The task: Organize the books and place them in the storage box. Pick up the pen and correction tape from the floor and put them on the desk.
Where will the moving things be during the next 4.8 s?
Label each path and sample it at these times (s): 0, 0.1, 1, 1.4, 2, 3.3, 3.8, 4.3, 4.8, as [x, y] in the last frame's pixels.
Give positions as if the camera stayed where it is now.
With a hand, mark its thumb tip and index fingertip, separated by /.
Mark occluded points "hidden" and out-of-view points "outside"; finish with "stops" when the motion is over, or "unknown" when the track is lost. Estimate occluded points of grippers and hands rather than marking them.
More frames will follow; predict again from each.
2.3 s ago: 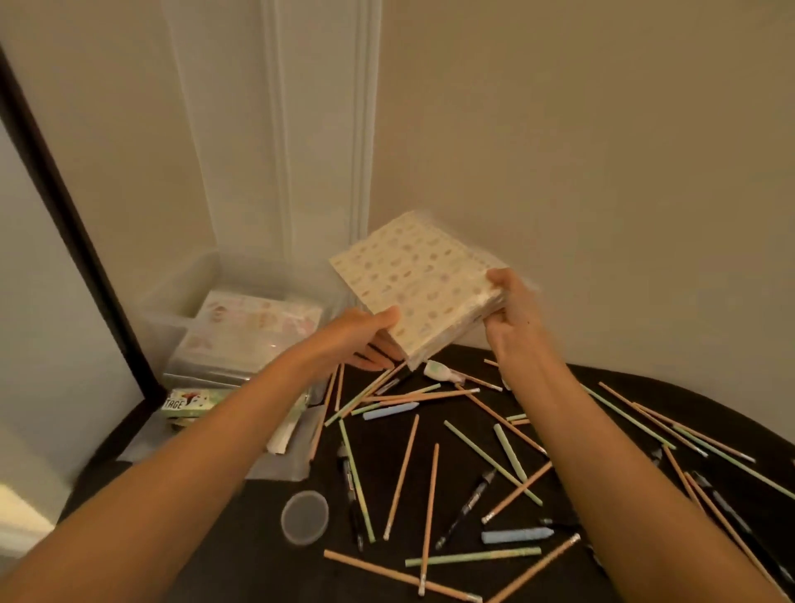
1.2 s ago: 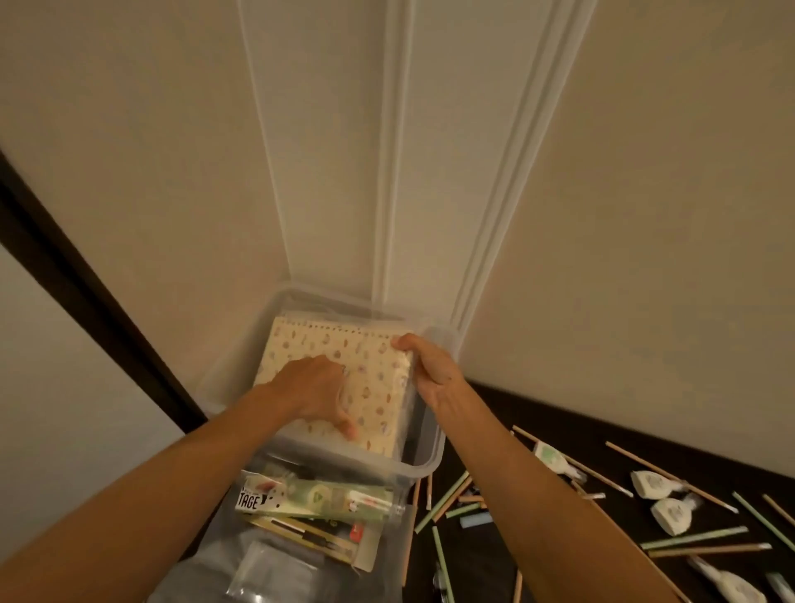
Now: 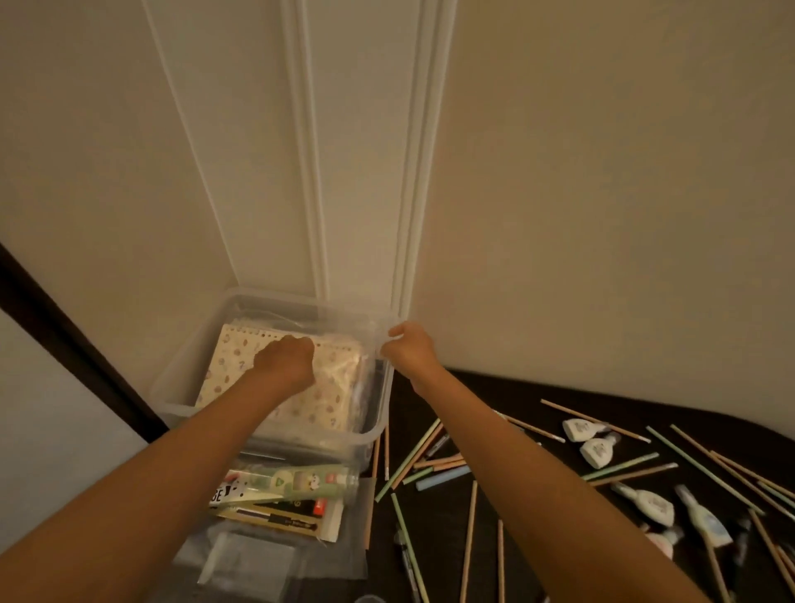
left hand: [309, 369]/[301, 356] [322, 350]/[318, 345] outside outside outside outside outside outside outside
right hand: [390, 349]/[392, 342] [409, 354]/[400, 354] outside outside outside outside outside outside outside

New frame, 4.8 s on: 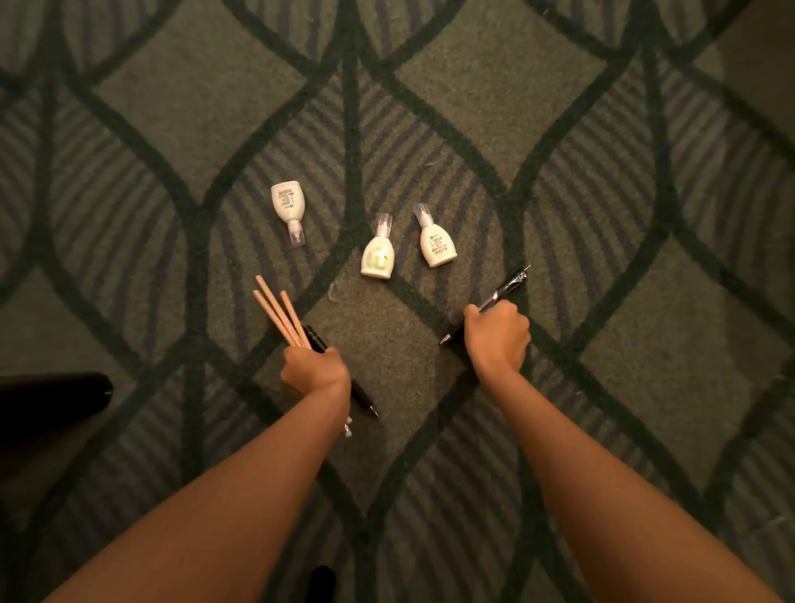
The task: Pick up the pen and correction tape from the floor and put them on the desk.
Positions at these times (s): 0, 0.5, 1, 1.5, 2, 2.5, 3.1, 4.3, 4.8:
bunch of three wooden pencils: [298, 342] [305, 270] [278, 221] [262, 209] [273, 205] [246, 214] hidden hidden hidden
black retractable pen: [338, 368] [331, 320] [291, 270] [272, 263] [283, 265] [265, 300] hidden hidden hidden
black retractable pen: [487, 305] [384, 302] [327, 279] [286, 257] [296, 255] [278, 287] hidden hidden hidden
white correction bottle with green label: [378, 252] [378, 252] [378, 252] [375, 256] [435, 203] [404, 236] hidden hidden hidden
white correction fluid bottle: [435, 240] [435, 240] [435, 240] [436, 239] [440, 203] [412, 232] hidden hidden hidden
left hand: [327, 349]/[303, 353] [326, 271]/[335, 290] [308, 222]/[307, 237] [304, 223]/[272, 223] [297, 216]/[283, 220] [281, 223]/[282, 242] unknown
right hand: [479, 305]/[490, 313] [380, 322]/[387, 326] [333, 279]/[331, 291] [376, 232]/[389, 229] [423, 202]/[447, 186] [402, 230]/[418, 236] unknown

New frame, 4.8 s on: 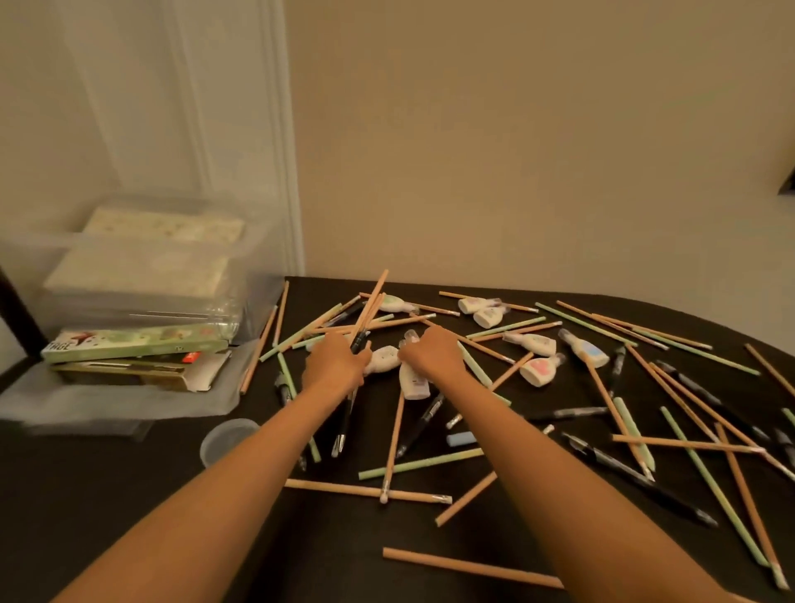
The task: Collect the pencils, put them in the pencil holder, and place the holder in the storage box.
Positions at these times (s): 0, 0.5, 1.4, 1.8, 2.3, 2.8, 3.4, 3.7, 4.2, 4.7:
bunch of three wooden pencils: [363, 326] [361, 330] [346, 364] stops
black retractable pen: [349, 398] [342, 396] [330, 393] [330, 393] hidden hidden hidden hidden hidden hidden
clear plastic pencil jar: [174, 323] [174, 323] [156, 314] [240, 322] [265, 385] [282, 416] [322, 404] [321, 404] [331, 403] [323, 393]
round clear plastic lid: [230, 444] [230, 444] [230, 444] [230, 444] [230, 444] [187, 506] [193, 542] stops
wooden pencil with eraser: [484, 569] [484, 569] [484, 569] [484, 569] [484, 569] [465, 537] [533, 454] [516, 454] [560, 365] [526, 368]
wooden pencil with eraser: [484, 485] [484, 485] [484, 485] [484, 485] [484, 485] [484, 485] [489, 489] [492, 491] [573, 413] [532, 402]
left hand: [367, 344]/[358, 350] [362, 352]/[355, 336] [213, 336]/[223, 294] [292, 333]/[296, 283] [367, 399]/[366, 339] [382, 435]/[384, 375] [423, 413]/[426, 353] [425, 412]/[425, 351] [435, 410]/[437, 348] [429, 398]/[428, 333]
right hand: [401, 343]/[415, 342] [415, 350]/[429, 329] [310, 341]/[308, 328] [377, 340]/[368, 334] [429, 439]/[426, 435] [443, 560]/[444, 540] [508, 478]/[478, 447] [496, 478]/[471, 452] [548, 393]/[538, 373] [508, 439]/[494, 437]

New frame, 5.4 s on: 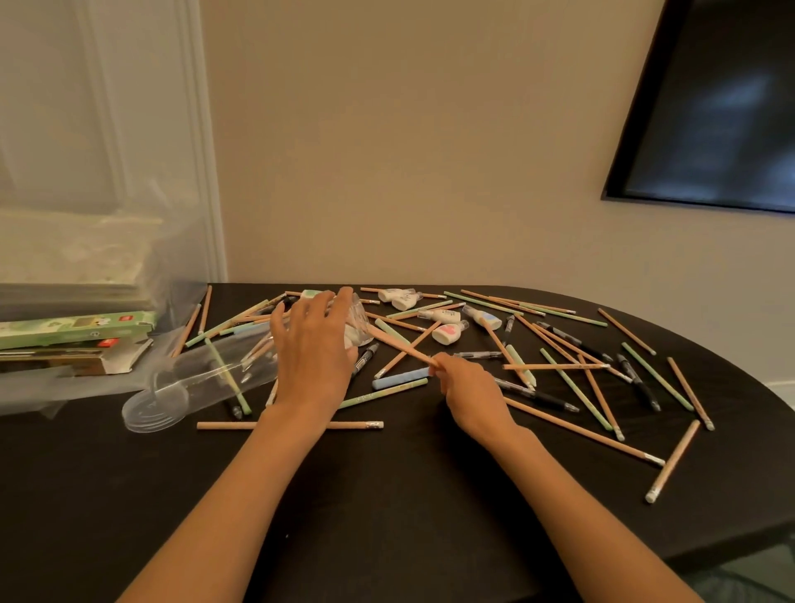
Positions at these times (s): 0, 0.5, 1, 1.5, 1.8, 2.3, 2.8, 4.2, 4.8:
clear plastic pencil jar: [255, 358] [256, 360] [267, 364] [245, 364] [212, 374] [202, 379] [207, 374] [261, 359] [261, 375]
wooden pencil with eraser: [410, 349] [377, 335] [338, 359] [228, 385] [194, 398] [188, 406] [189, 399] hidden hidden
wooden pencil with eraser: [412, 353] [378, 339] [361, 357] [225, 396] [194, 408] [189, 417] [192, 407] hidden hidden
wooden pencil with eraser: [289, 425] [289, 425] [289, 425] [289, 425] [291, 423] [361, 374] [357, 360] [358, 349] [237, 399]
wooden pencil with eraser: [322, 385] [322, 385] [322, 385] [322, 385] [322, 385] [322, 385] [322, 385] [365, 347] [240, 405]
left hand: [354, 333]/[344, 274] [356, 343]/[356, 287] [370, 348]/[368, 296] [341, 339]/[328, 283] [308, 343]/[294, 288] [292, 336]/[273, 287] [290, 325]/[269, 279] [357, 347]/[355, 291] [349, 351]/[341, 295]
right hand: [441, 379]/[426, 367] [398, 358]/[391, 331] [402, 349]/[385, 339] [392, 314]/[375, 302] [345, 429]/[345, 421] [411, 387]/[409, 396] [352, 377]/[355, 386] [392, 329]/[384, 335] [420, 332]/[404, 323]

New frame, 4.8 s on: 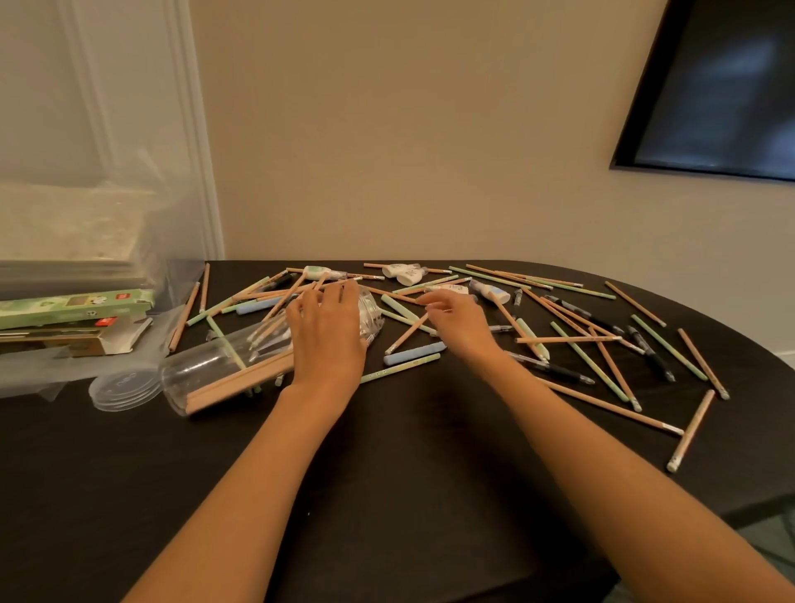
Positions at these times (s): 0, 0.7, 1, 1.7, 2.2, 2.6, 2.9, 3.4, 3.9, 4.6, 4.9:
clear plastic pencil jar: [270, 352] [276, 352] [316, 343] [349, 360] [322, 358] [303, 353] [298, 350] [323, 356] [389, 360] [524, 332] [502, 315]
wooden pencil with eraser: [412, 328] [411, 291] [506, 299] [568, 366] [558, 309] [472, 302] [477, 325] [461, 333] hidden hidden hidden
wooden pencil with eraser: [602, 404] [602, 404] [602, 404] [566, 373] [543, 332] [476, 311] [481, 329] [466, 327] hidden hidden hidden
wooden pencil with eraser: [691, 430] [691, 430] [691, 430] [691, 430] [691, 430] [691, 430] [691, 430] [691, 430] [691, 430] [730, 372] [643, 345]
left hand: [360, 326]/[350, 267] [368, 328]/[362, 270] [407, 334]/[416, 276] [430, 357]/[435, 297] [414, 334]/[408, 274] [397, 316]/[381, 258] [392, 312]/[371, 251] [419, 327]/[409, 269] [484, 343]/[485, 285] [608, 321]/[619, 275] [582, 308]/[583, 259]
right hand: [432, 305]/[415, 297] [411, 296]/[413, 303] [492, 326]/[490, 329] [517, 363]/[517, 355] [478, 341]/[477, 342] [483, 342]/[478, 334] [494, 344]/[481, 327] [444, 313]/[427, 281] [598, 325]/[599, 339] [709, 362]/[702, 382] [619, 355]/[621, 356]

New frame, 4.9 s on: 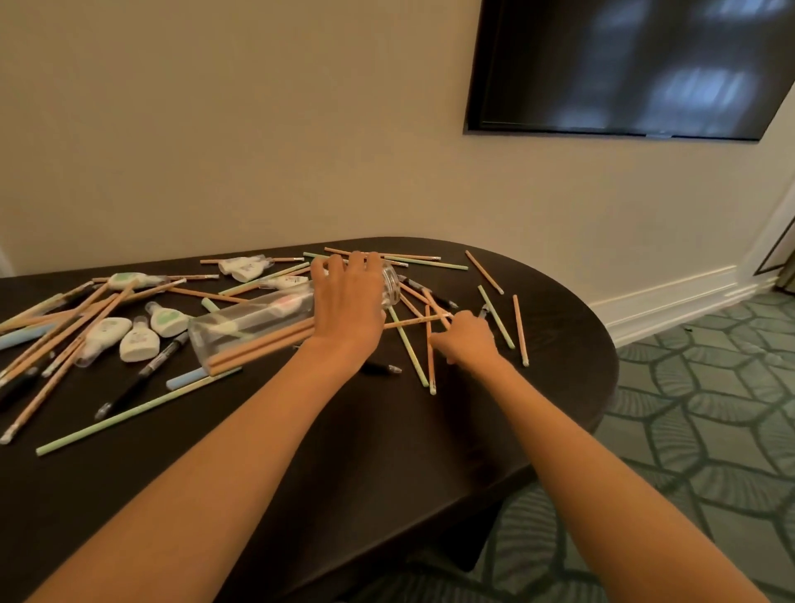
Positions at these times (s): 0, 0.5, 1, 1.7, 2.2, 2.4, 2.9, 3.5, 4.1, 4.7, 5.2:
clear plastic pencil jar: [292, 317] [281, 325] [323, 315] [274, 323] [52, 385] [36, 385] outside [78, 388] [192, 342] [181, 338] [125, 336]
wooden pencil with eraser: [447, 326] [422, 283] [521, 280] [456, 271] [269, 303] [211, 305] [139, 320] outside hidden hidden hidden
wooden pencil with eraser: [430, 348] [431, 313] [519, 322] [445, 286] [282, 308] [240, 309] [182, 324] [31, 432] hidden hidden hidden
wooden pencil with eraser: [520, 329] [520, 329] [529, 312] [453, 290] [293, 308] [253, 310] [198, 319] [45, 435] hidden hidden hidden
wooden pencil with eraser: [410, 322] [410, 322] [410, 322] [410, 322] [410, 322] [410, 322] [410, 322] [410, 322] [380, 309] [340, 303] [309, 231]
wooden pencil with eraser: [339, 321] [339, 321] [339, 321] [339, 321] [339, 321] [339, 321] [339, 321] [339, 321] [339, 321] [347, 320] [301, 248]
left hand: [378, 298]/[375, 247] [364, 302]/[354, 256] [399, 295]/[391, 248] [364, 294]/[351, 246] [187, 338]/[166, 275] [177, 329]/[146, 263] [155, 341]/[135, 268] [202, 330]/[173, 271] [285, 307]/[268, 264] [274, 294]/[250, 248] [227, 286]/[201, 237]
right hand: [433, 336]/[441, 336] [419, 308]/[424, 309] [508, 304]/[519, 300] [435, 274]/[424, 275] [268, 331]/[244, 342] [248, 339]/[235, 345] [243, 310]/[215, 281] [256, 325]/[215, 317] [375, 311]/[378, 315] [339, 319]/[352, 316] [291, 258]/[267, 269]

